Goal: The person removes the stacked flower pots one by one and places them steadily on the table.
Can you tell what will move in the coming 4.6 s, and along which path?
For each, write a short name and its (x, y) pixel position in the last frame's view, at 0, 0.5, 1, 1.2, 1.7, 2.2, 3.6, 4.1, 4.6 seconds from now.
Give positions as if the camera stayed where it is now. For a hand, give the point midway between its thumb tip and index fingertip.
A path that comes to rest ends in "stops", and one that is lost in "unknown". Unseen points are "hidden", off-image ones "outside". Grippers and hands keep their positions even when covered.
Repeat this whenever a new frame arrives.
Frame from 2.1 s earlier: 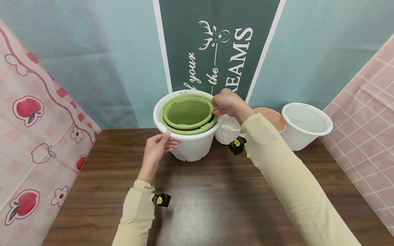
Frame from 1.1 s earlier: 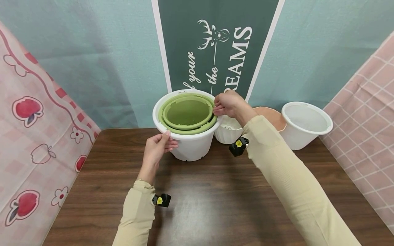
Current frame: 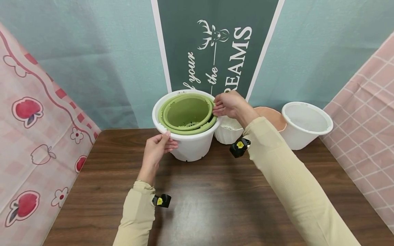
right hand: (219, 101) (216, 104) (215, 106) (215, 106) (215, 107) (213, 110) stops

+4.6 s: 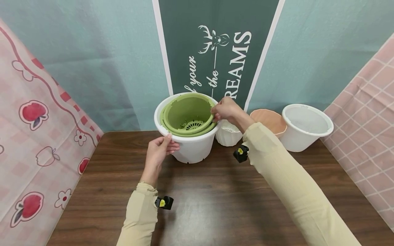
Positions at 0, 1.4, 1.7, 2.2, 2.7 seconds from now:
small green plastic flower pot: (189, 115) (190, 112) (190, 110) (190, 106) hidden
right hand: (216, 113) (218, 107) (218, 103) (220, 96) unknown

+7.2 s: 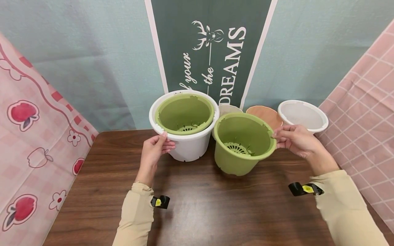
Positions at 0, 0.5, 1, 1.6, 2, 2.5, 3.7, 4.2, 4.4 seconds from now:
small green plastic flower pot: (243, 143) (239, 151) (232, 154) stops
right hand: (279, 135) (273, 145) (264, 149) (262, 148) (261, 147) (263, 144) (267, 133) (259, 126) (256, 124)

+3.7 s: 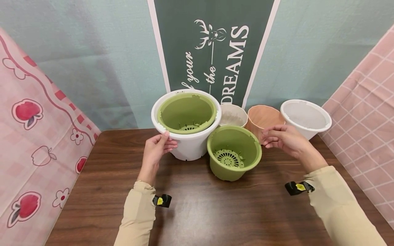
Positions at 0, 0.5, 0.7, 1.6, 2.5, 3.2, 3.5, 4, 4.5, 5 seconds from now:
right hand: (269, 133) (262, 126) (259, 123) (244, 117) (230, 112) (222, 112) (220, 112) (223, 106) (220, 101) (219, 102)

